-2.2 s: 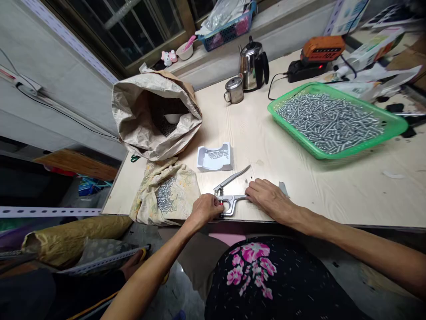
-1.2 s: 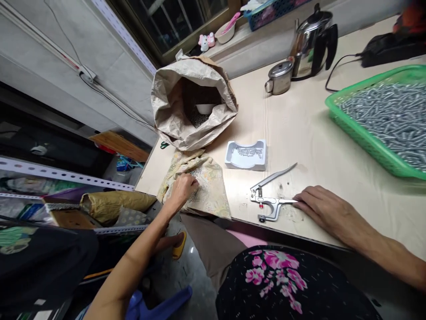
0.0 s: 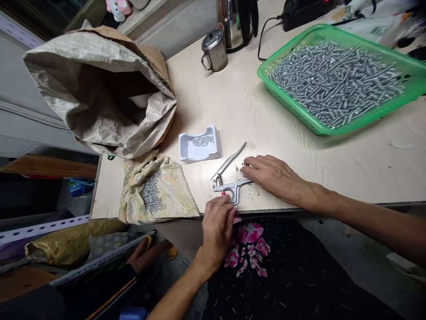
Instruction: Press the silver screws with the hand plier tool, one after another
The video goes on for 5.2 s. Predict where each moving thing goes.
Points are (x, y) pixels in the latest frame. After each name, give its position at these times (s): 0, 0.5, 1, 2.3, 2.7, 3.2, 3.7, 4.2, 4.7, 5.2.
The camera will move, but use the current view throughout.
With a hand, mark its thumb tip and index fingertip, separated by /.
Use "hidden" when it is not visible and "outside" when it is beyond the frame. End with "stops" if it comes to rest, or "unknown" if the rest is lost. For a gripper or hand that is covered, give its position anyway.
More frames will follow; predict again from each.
silver hand press pliers: (230, 181) (229, 181) (232, 187) (232, 187) (232, 188) (232, 187) (244, 178) (244, 177) (236, 175) (233, 178)
small silver screw: (214, 197) (217, 196) (220, 196) (222, 199) (223, 200) (223, 202) hidden hidden hidden hidden
left hand: (233, 210)/(238, 207) (256, 197)/(262, 196) (220, 196)/(219, 200) (227, 201)/(222, 208) (227, 201)/(224, 206) (225, 201)/(222, 205) (248, 182)/(245, 161) (250, 177)/(242, 178) (255, 202)/(247, 176) (269, 231)/(254, 203)
right hand: (248, 173)/(247, 176) (236, 153)/(239, 159) (251, 188)/(254, 186) (260, 187)/(261, 194) (255, 192)/(242, 160) (251, 184)/(245, 167) (250, 182)/(248, 171) (247, 172)/(252, 178) (250, 181)/(244, 161) (221, 201)/(226, 202)

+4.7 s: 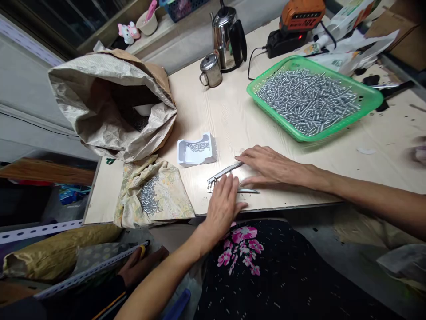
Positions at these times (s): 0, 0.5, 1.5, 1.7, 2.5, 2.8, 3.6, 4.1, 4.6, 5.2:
silver hand press pliers: (229, 177) (226, 180) (216, 194) (216, 194) (222, 189) (220, 185) (224, 194) (224, 192) stops
small silver screw: hidden hidden hidden hidden hidden hidden hidden (165, 205) (214, 200) (215, 202)
left hand: (247, 202)/(239, 178) (260, 230)/(246, 203) (156, 203)/(159, 204) (155, 206)/(159, 206) (172, 208)/(172, 201) (253, 221)/(243, 194) (161, 215)/(164, 214) (166, 208)/(169, 208) (215, 201)/(214, 204) (217, 202)/(213, 209)
right hand: (241, 182)/(236, 164) (215, 202)/(220, 203) (222, 174)/(211, 168) (238, 188)/(230, 180) (242, 180)/(236, 174) (236, 169)/(235, 168) (246, 198)/(240, 192) (244, 196)/(243, 197) stops

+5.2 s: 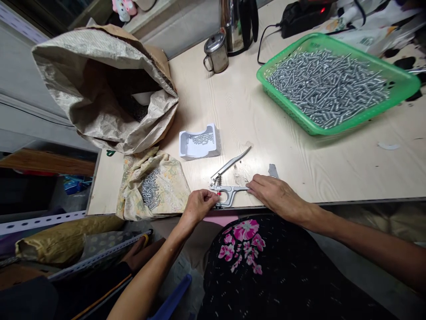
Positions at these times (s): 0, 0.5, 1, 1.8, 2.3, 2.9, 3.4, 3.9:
silver hand press pliers: (230, 185) (229, 185) (228, 187) (241, 177) (225, 180) (222, 183) (217, 195) (221, 188)
left hand: (220, 197)/(216, 203) (220, 198)/(216, 204) (219, 197)/(216, 204) (244, 180)/(241, 176) (256, 199)/(249, 178) (267, 228)/(262, 211) (155, 197)/(158, 197) (155, 199)/(159, 199)
right hand: (250, 190)/(251, 194) (250, 191)/(241, 157) (253, 191)/(243, 168) (245, 176)/(250, 177) (245, 171)/(242, 161) (220, 194)/(222, 200) (192, 161)/(187, 158) (239, 194)/(234, 188)

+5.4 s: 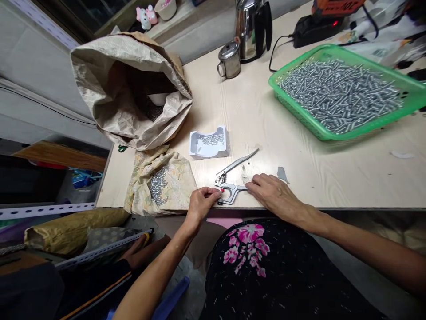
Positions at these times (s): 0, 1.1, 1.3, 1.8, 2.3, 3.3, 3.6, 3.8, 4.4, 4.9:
silver hand press pliers: (233, 184) (233, 184) (233, 185) (239, 182) (248, 182) (226, 188) (225, 188) (224, 187) (225, 189) (231, 181)
left hand: (223, 192)/(220, 195) (225, 196)/(219, 201) (226, 196)/(220, 201) (241, 194)/(238, 177) (248, 188)/(249, 179) (272, 219)/(265, 197) (260, 234)/(260, 222) (191, 208)/(195, 203) (177, 178)/(180, 182) (221, 191)/(220, 194)
right hand: (255, 188)/(251, 191) (249, 193)/(244, 167) (250, 192)/(241, 161) (249, 187)/(240, 170) (256, 184)/(258, 185) (231, 182)/(233, 186) unknown

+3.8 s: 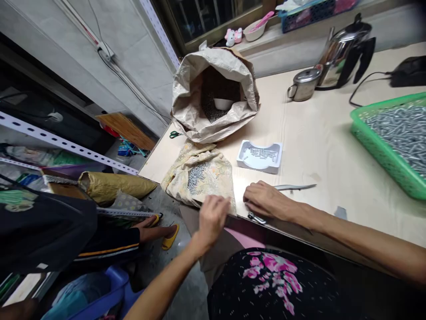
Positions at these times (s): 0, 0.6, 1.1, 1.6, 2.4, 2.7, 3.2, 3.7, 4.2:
silver hand press pliers: (268, 201) (271, 203) (275, 198) (277, 199) (277, 199) (279, 199) (276, 200) (279, 201) (301, 201)
small silver screw: hidden hidden (261, 201) (263, 206) (263, 209) (263, 209) (261, 210) (265, 210) hidden
left hand: (230, 207)/(234, 203) (217, 174)/(217, 179) (265, 203)/(259, 205) (268, 207)/(260, 211) (268, 210)/(258, 215) (268, 210)/(258, 215) (266, 211)/(257, 216) (269, 207)/(264, 206) (301, 213)/(308, 190)
right hand: (246, 199)/(248, 202) (283, 209)/(281, 206) (306, 209)/(299, 213) (307, 208)/(299, 213) (308, 209)/(301, 215) (297, 210)/(296, 198) (299, 215)/(289, 178) (302, 213)/(295, 189) (312, 215)/(311, 198)

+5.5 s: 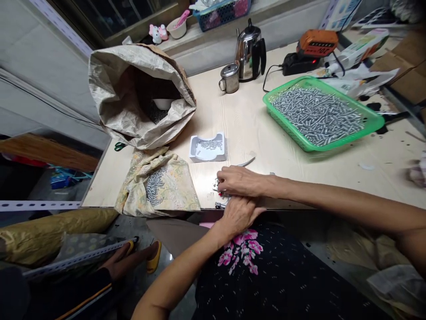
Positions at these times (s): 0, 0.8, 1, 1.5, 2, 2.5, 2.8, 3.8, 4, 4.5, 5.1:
silver hand press pliers: (230, 188) (230, 180) (233, 180) (237, 178) (249, 186) (234, 187) (232, 187) (234, 182) stops
small silver screw: hidden hidden hidden (221, 180) (213, 156) hidden hidden hidden hidden hidden hidden
left hand: (262, 209)/(260, 195) (264, 195)/(268, 195) (251, 195)/(256, 191) (219, 179)/(222, 179) (212, 158)/(212, 158) (160, 182)/(163, 184) (160, 189)/(162, 195) (219, 188)/(218, 191) (223, 188)/(220, 192) (228, 189)/(223, 195) (228, 189)/(222, 198)
right hand: (225, 190)/(225, 191) (226, 171)/(224, 174) (244, 166)/(239, 167) (254, 162)/(253, 161) (262, 168)/(259, 168) (243, 167)/(236, 165) (238, 173)/(233, 169) (255, 186)/(249, 189) stops

